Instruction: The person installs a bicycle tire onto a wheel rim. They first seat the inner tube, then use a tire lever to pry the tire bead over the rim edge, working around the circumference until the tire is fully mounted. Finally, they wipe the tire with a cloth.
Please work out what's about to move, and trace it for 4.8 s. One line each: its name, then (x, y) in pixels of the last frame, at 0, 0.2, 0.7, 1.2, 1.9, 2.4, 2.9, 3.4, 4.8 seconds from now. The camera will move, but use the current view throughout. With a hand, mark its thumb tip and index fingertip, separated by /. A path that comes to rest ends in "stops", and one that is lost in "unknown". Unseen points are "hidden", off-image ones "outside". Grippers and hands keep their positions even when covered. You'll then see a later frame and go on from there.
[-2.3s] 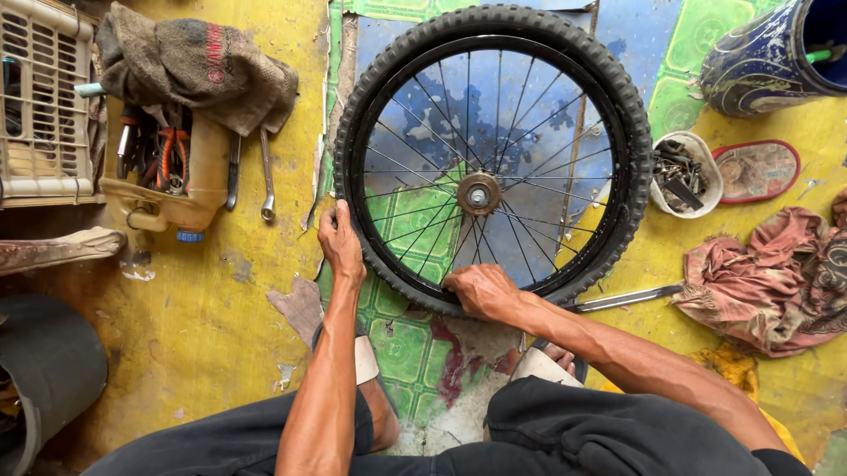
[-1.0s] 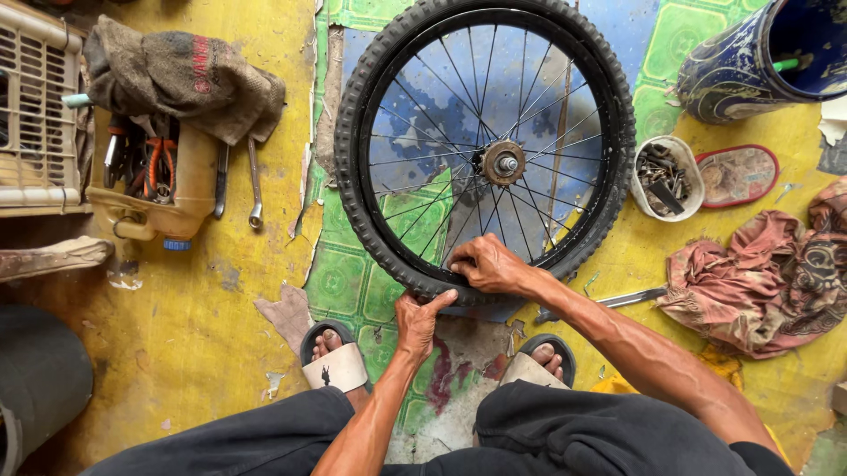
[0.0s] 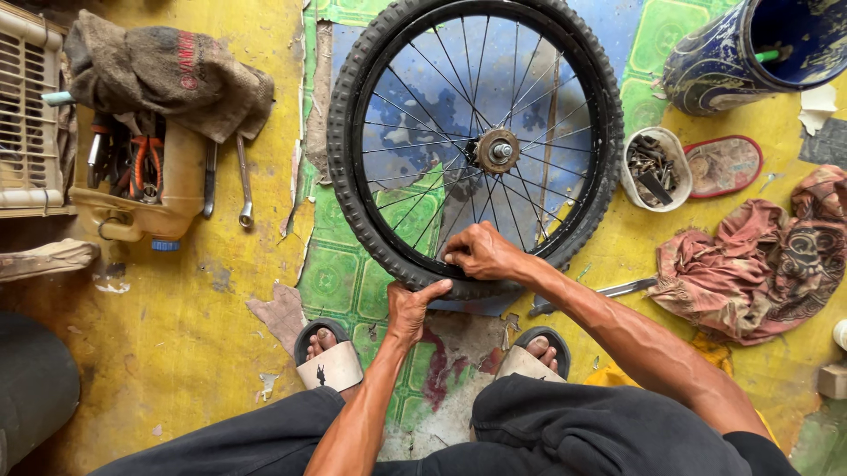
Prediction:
bicycle wheel with black knobby tire: (475, 140) (476, 139) (477, 144) (474, 146) (478, 143) (474, 144) (472, 148) (472, 146) (459, 152)
left hand: (448, 285)/(442, 274) (447, 285)/(443, 277) (442, 308)/(419, 253) (435, 296)/(431, 266) (459, 288)/(455, 273) (465, 294)/(459, 278) (483, 313)/(457, 269) (485, 298)/(464, 269) (492, 310)/(463, 264)
right hand: (450, 256)/(446, 252) (456, 266)/(447, 245) (449, 301)/(455, 261) (463, 288)/(460, 267) (505, 260)/(507, 237) (485, 254)/(498, 219) (478, 269)/(482, 243) (485, 267)/(493, 238) (481, 270)/(489, 270)

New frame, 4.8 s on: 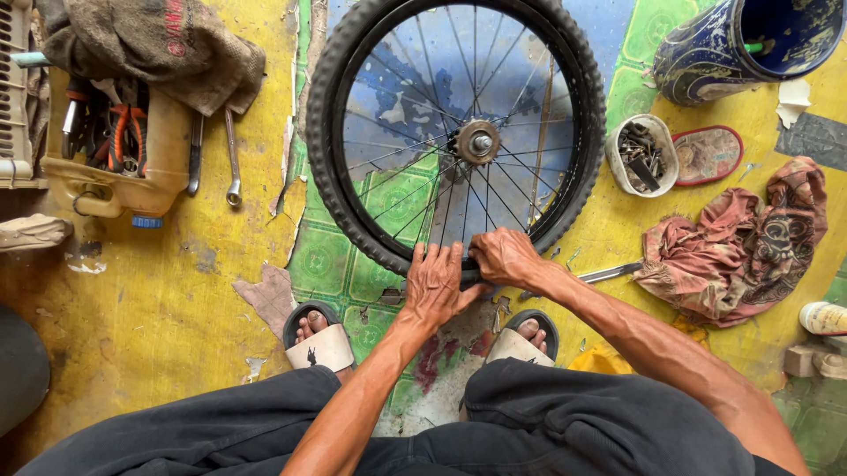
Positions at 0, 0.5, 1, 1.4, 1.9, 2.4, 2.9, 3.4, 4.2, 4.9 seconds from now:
bicycle wheel with black knobby tire: (455, 132) (458, 126) (450, 125) (449, 127) (446, 129) (444, 131) (424, 128) (448, 130) stops
dirty pink patterned rag: (735, 249) (735, 249) (735, 249) (735, 249) (735, 249) (735, 249) (735, 249) (792, 292) (612, 269) (567, 129)
left hand: (485, 290)/(458, 244) (469, 278)/(450, 239) (471, 282)/(451, 248) (477, 284)/(457, 250) (475, 285)/(457, 250) (474, 274)/(452, 246) (469, 252)/(448, 248) (514, 263)/(483, 234) (557, 240)/(573, 250) (343, 178)/(340, 184)
right hand: (474, 251)/(481, 252) (467, 249)/(473, 251) (468, 248)/(477, 250) (477, 244)/(479, 246) (474, 244)/(485, 246) (542, 233)/(542, 221) (721, 285)/(755, 264) (819, 308)/(820, 309) (563, 284)/(567, 249) (568, 94)/(554, 58)

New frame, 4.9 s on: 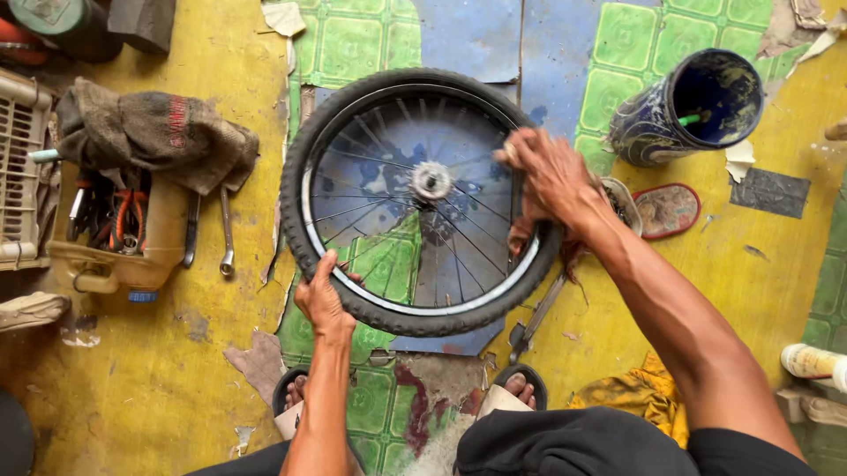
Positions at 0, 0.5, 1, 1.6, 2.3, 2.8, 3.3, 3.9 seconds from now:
dirty pink patterned rag: (536, 198) (570, 273) (485, 352) (467, 361) (399, 243) (473, 140) (555, 296) (632, 373)
left hand: (330, 254)/(328, 259) (335, 259)/(332, 260) (335, 265)/(335, 270) (307, 272)/(332, 272) (329, 268)/(331, 267) stops
right hand: (534, 170)/(518, 139) (525, 288)/(530, 251) (441, 338)/(451, 329) (417, 332)/(426, 339) (337, 195)/(321, 177) (512, 115)/(521, 107) (563, 269)/(575, 260) (622, 370)/(625, 310)

